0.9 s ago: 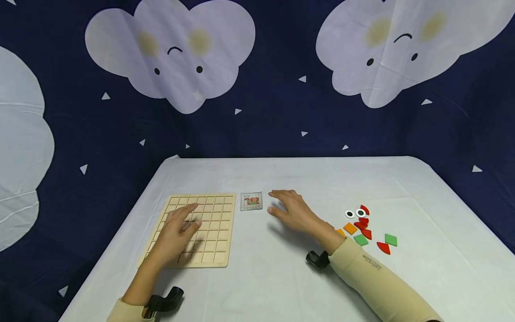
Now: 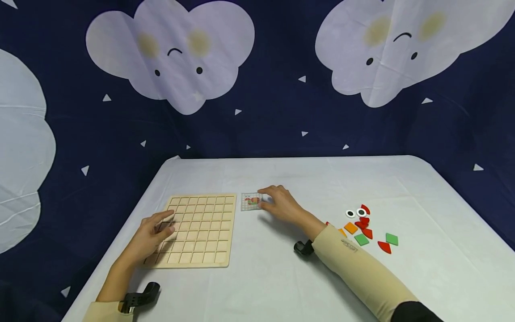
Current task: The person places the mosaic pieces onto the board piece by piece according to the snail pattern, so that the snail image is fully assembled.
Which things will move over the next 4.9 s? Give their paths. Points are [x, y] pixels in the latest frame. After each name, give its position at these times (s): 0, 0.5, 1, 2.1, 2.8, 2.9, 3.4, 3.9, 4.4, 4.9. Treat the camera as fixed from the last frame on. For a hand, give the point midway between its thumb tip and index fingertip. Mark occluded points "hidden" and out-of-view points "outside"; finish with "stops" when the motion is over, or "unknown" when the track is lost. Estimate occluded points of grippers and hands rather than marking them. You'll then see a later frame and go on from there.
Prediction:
wooden grid board: [194, 229] [194, 229] [194, 229] [195, 229] [209, 230] [213, 230] [235, 232] [257, 232] [273, 231] [279, 230]
snail pattern card: [252, 201] [252, 201] [252, 202] [254, 202] [275, 204] [278, 204] [294, 204] [310, 204] [321, 204] [325, 204]
left hand: [173, 219] [166, 222] [161, 224] [163, 227] [176, 230] [180, 230] [200, 232] [223, 232] [238, 230] [244, 228]
right hand: [259, 198] [256, 199] [255, 199] [259, 203] [280, 204] [283, 205] [300, 205] [316, 205] [327, 205] [331, 205]

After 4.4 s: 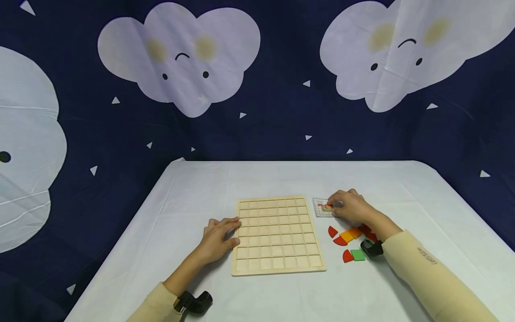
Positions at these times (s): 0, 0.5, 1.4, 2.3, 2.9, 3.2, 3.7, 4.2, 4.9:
red quarter-circle tile: [370, 213] [370, 213] [370, 213] [370, 213] [370, 213] [370, 213] [368, 213] [369, 213] [343, 206]
left hand: [241, 232] [248, 230] stops
right hand: [331, 209] [335, 209] [335, 208] [368, 215] [379, 221] [376, 217] [369, 214] [371, 214] [344, 209]

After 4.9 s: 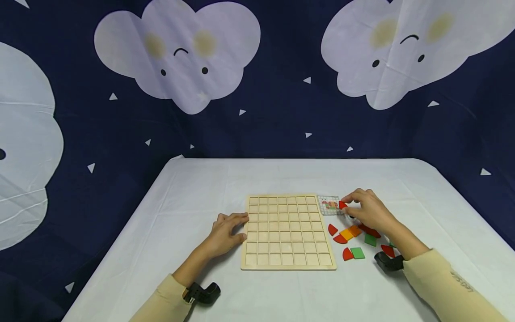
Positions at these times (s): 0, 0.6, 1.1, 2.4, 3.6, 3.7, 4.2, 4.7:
red quarter-circle tile: [343, 205] [311, 210] [303, 212] stops
right hand: [344, 207] [311, 211] [304, 214] [309, 213] [368, 221] [368, 222] [366, 226] [362, 225]

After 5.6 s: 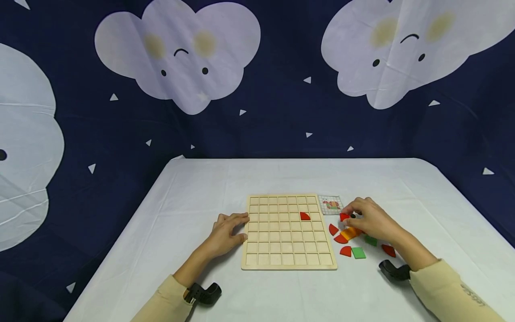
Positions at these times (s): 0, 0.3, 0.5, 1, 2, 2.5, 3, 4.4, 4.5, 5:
red quarter-circle tile: [344, 217] [325, 217] [315, 218] [306, 222] stops
orange square tile: [347, 234] [347, 234] [347, 234] [347, 234] [347, 234] [347, 234] [347, 234] [347, 230] [344, 228] [319, 217]
right hand: [343, 219] [326, 220] [315, 221] [306, 225] [306, 225] [331, 214] [346, 230] [350, 232] [348, 229] [324, 219]

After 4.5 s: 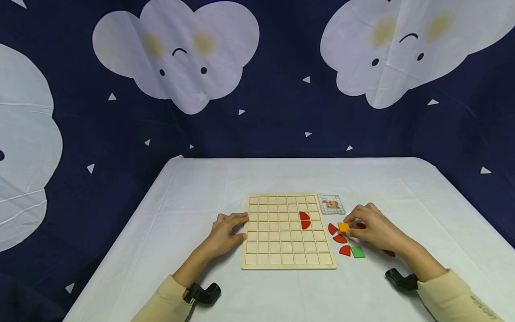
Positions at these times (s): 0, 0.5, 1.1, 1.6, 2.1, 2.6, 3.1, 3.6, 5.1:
orange square tile: [344, 227] [318, 217] [295, 210] [293, 213] stops
right hand: [347, 229] [324, 219] [298, 212] [296, 214] [295, 216] [296, 215] [318, 211] [345, 222] [356, 232]

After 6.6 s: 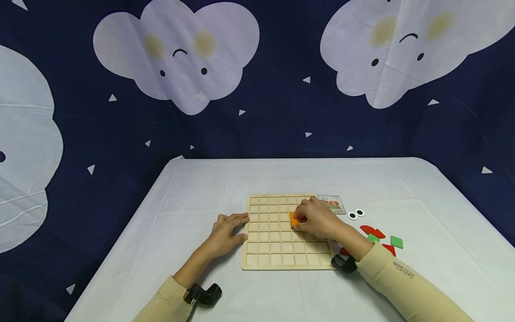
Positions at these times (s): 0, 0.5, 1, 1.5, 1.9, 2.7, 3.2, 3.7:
right hand: [296, 225] [296, 227] [297, 225] [321, 215] [347, 218] [365, 228] [371, 230] [363, 226]

